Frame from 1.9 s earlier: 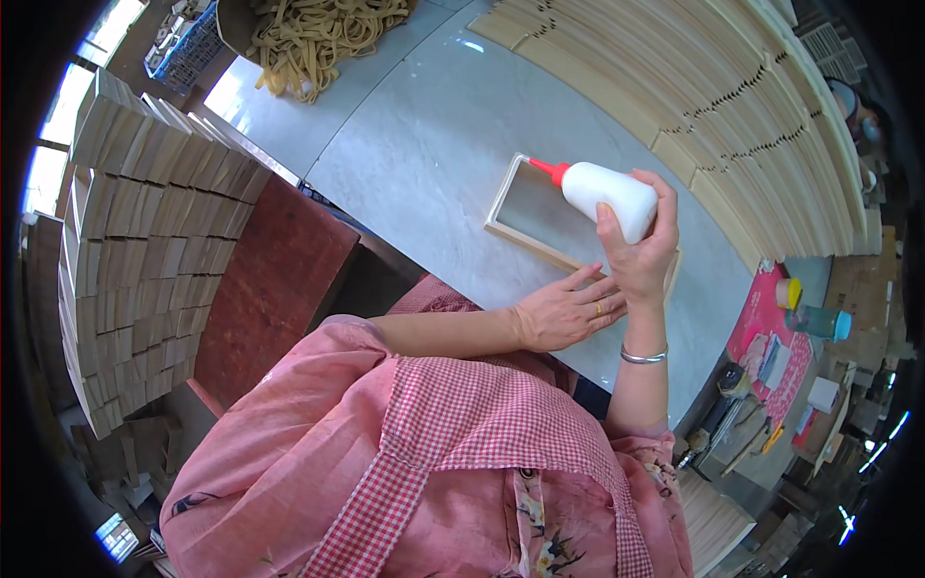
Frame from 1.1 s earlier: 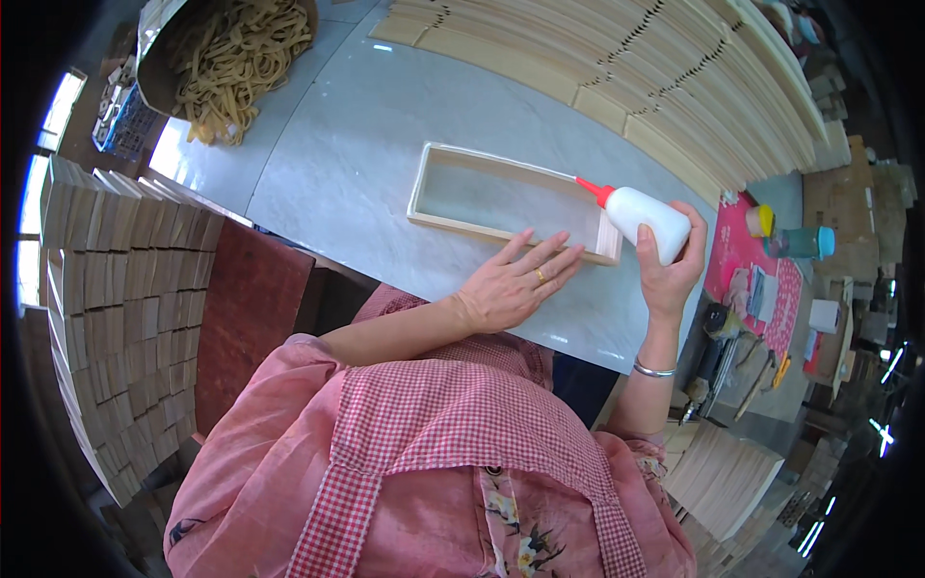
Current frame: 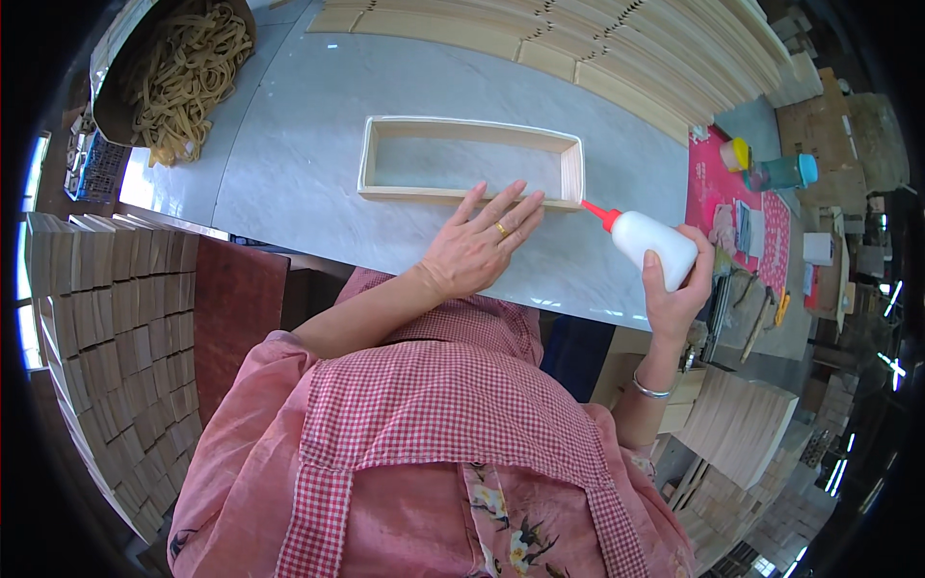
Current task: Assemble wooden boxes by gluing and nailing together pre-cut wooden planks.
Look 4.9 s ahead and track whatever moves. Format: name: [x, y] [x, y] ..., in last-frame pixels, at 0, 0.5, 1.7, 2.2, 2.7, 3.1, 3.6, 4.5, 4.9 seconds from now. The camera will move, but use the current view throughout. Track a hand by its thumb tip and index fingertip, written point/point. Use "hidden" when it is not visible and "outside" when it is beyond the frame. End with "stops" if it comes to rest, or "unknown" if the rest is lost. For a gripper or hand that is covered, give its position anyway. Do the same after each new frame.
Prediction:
white glue bottle with red nozzle: [650, 244] [477, 214] [597, 250] [631, 257] [709, 214] [702, 171] stops
flat wooden base panel: hidden hidden hidden hidden hidden hidden [671, 406] [741, 346] [524, 169]
left hand: [506, 243]/[539, 210] [512, 267]/[526, 244] [510, 256]/[522, 235] [510, 257]/[518, 234] [499, 266]/[511, 245] [482, 266]/[504, 255] [471, 262]/[493, 262] [457, 275]/[474, 267] [358, 232]/[341, 204]
right hand: [650, 255]/[682, 228] [502, 224]/[531, 176] [604, 259]/[643, 231] [634, 267]/[672, 245] [700, 228]/[717, 235] [696, 173]/[705, 182] [663, 390]/[657, 407] [672, 373]/[716, 380] [609, 252]/[618, 170]

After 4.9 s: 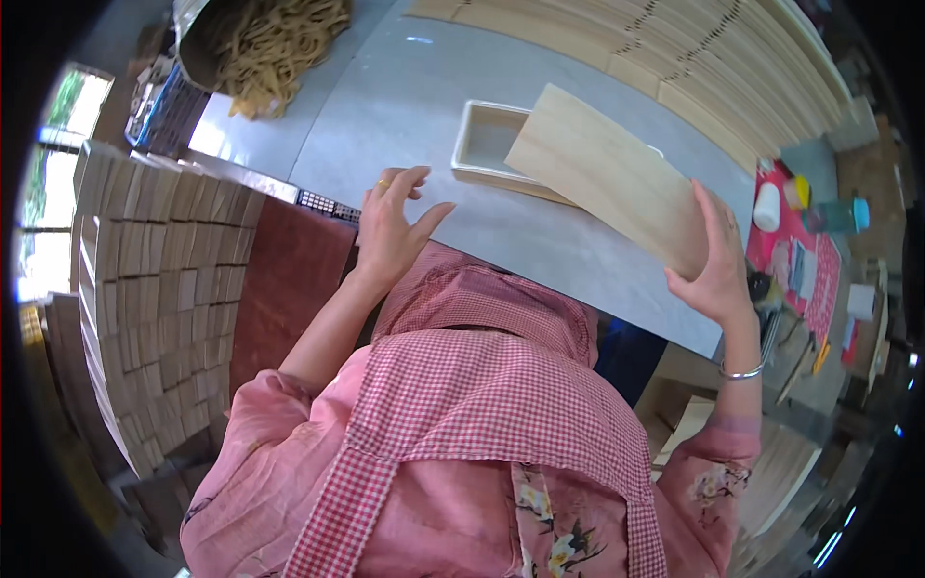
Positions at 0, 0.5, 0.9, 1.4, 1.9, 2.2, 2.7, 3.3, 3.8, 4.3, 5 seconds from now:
rectangular wooden box frame: [542, 162] [542, 162] [542, 162] [542, 162] [542, 162] [542, 162] [542, 162] [542, 162] [552, 163] [552, 166] [557, 176]
flat wooden base panel: [610, 173] [556, 146] [556, 155] [553, 155] [560, 157] [570, 158] [572, 156] [575, 154] [576, 153] [573, 156] [561, 162]
left hand: [443, 208]/[430, 178] [453, 176]/[447, 161] [451, 179]/[443, 163] [445, 176]/[439, 164] [442, 176]/[435, 164] [437, 174]/[433, 165] [433, 171]/[429, 163] [586, 203]/[598, 161] [600, 201]/[604, 170] [599, 200]/[603, 172] [615, 202]/[615, 175]
right hand: [678, 266]/[697, 186] [646, 201]/[631, 126] [637, 207]/[620, 133] [632, 210]/[615, 138] [656, 240]/[664, 227] [653, 229]/[657, 232] [653, 226]/[661, 236] [647, 229]/[653, 230] [649, 226]/[653, 230] [677, 241]/[689, 232] [755, 327]/[763, 336]

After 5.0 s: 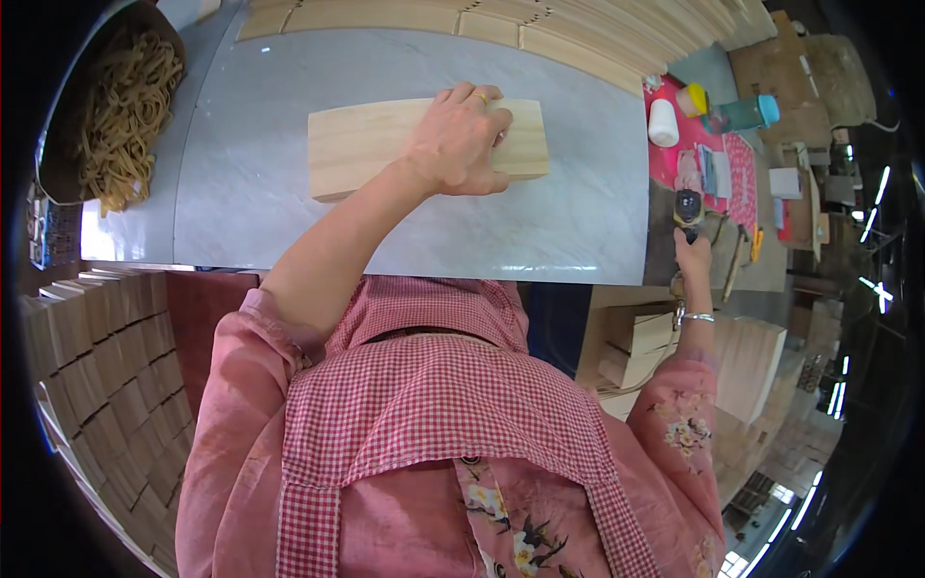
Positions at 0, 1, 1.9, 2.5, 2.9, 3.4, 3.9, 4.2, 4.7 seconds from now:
rectangular wooden box frame: [426, 159] [432, 161] [444, 153] [445, 156] [441, 155] [432, 145] [440, 147] [446, 145] [358, 141]
flat wooden base panel: [425, 144] [427, 146] [431, 136] [430, 139] [426, 137] [415, 135] [424, 137] [429, 135] [352, 134]
yellow pneumatic nail gun: [688, 211] [618, 190] [537, 175] [537, 170] [531, 158] [510, 169] [456, 183] [459, 184] [560, 201]
left hand: [494, 167]/[486, 140] [504, 166]/[496, 139] [389, 168]/[390, 130] [399, 168]/[401, 124] [386, 175]/[390, 128] [347, 193]/[341, 140] [374, 196]/[365, 132] [375, 197]/[366, 133] [398, 274]/[373, 220]
right hand: [679, 237]/[690, 242] [595, 228]/[603, 237] [526, 225]/[534, 205] [521, 222]/[534, 211] [520, 212]/[537, 198] [499, 230]/[517, 211] [446, 241]/[460, 218] [447, 243]/[459, 219] [542, 251]/[553, 225]

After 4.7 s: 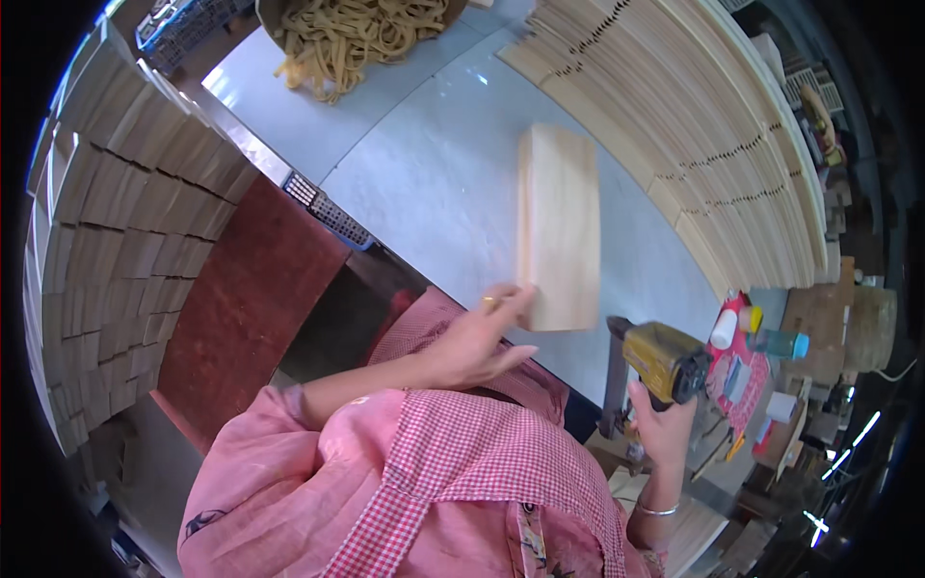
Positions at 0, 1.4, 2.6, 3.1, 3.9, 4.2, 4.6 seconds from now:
rectangular wooden box frame: [552, 228] [556, 237] [570, 252] [573, 266] [579, 271] stops
flat wooden base panel: [564, 227] [567, 232] [579, 247] [576, 258] [584, 263] stops
yellow pneumatic nail gun: [662, 361] [624, 386] [667, 377] [698, 360] [678, 350] [665, 340] [661, 341]
left hand: [527, 349]/[536, 299] [535, 146]/[518, 132] [575, 225]/[617, 210] [586, 282]/[598, 239] [554, 267]/[576, 219] [554, 278]/[579, 225] [553, 282]/[583, 222]
right hand: [636, 388]/[646, 374] [598, 404]/[613, 388] [644, 400]/[653, 386] [673, 380]/[675, 382] [655, 375]/[661, 368] [642, 366]/[647, 358] [636, 370]/[642, 365]

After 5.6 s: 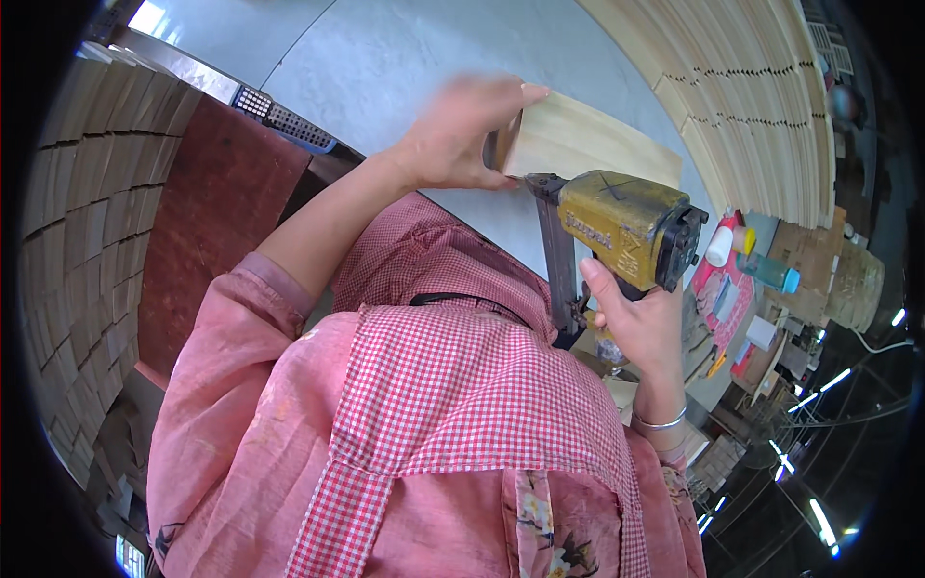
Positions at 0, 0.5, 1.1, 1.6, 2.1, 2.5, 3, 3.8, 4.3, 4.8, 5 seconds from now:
rectangular wooden box frame: [585, 152] [585, 149] [567, 136] [584, 146] [506, 101] [482, 90] hidden hidden hidden hidden hidden
flat wooden base panel: [594, 149] [595, 145] [577, 121] [591, 143] [509, 108] [479, 95] hidden hidden hidden hidden hidden
yellow pneumatic nail gun: [624, 230] [626, 227] [622, 165] [675, 209] [694, 319] [691, 304] [693, 310] [697, 320] stops
grooved foldable wooden strip: [649, 69] [649, 69] [649, 69] [649, 69] [649, 69] [649, 69] [649, 69] [649, 69] [630, 66] [632, 103] [631, 137]
left hand: [501, 174]/[543, 91] [498, 180]/[525, 73] [504, 182]/[526, 69] [503, 173]/[524, 64] [391, 135]/[428, 176] [398, 146]/[367, 130] [90, 126]/[90, 114] unknown
right hand: [588, 267]/[597, 244] [586, 264]/[598, 243] [594, 211]/[606, 197] [643, 238]/[655, 229] [673, 341]/[692, 335] [677, 318]/[694, 320] [702, 293]/[709, 292] [670, 228]/[687, 218] [682, 181]/[694, 168] [681, 229]/[692, 217] [687, 265]/[697, 260]

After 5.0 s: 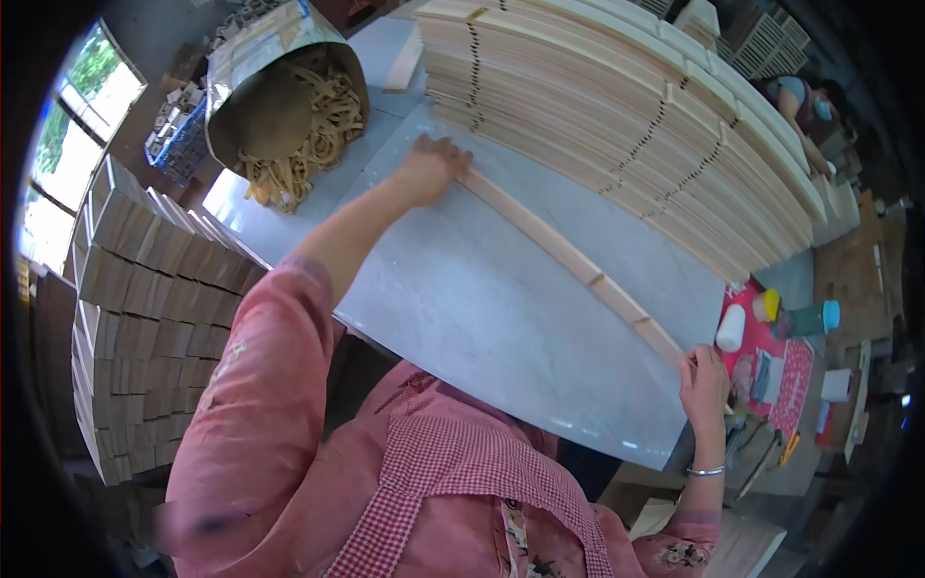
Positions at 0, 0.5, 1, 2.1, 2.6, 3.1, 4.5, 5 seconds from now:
grooved foldable wooden strip: [578, 266] [591, 232] [524, 275] [511, 282] [499, 285] [506, 285] [450, 282] [455, 286]
tan rubber band: hidden hidden hidden hidden hidden hidden [334, 163] [317, 129]
left hand: [444, 170]/[465, 151] [419, 230]/[429, 225] [448, 225]/[441, 232] [436, 240]/[439, 243] [434, 323]/[444, 249] [430, 320]/[446, 250] [441, 324]/[437, 253] [442, 320]/[438, 248]
right hand: [687, 364]/[695, 356] [642, 325]/[643, 310] [552, 334]/[561, 333] unknown

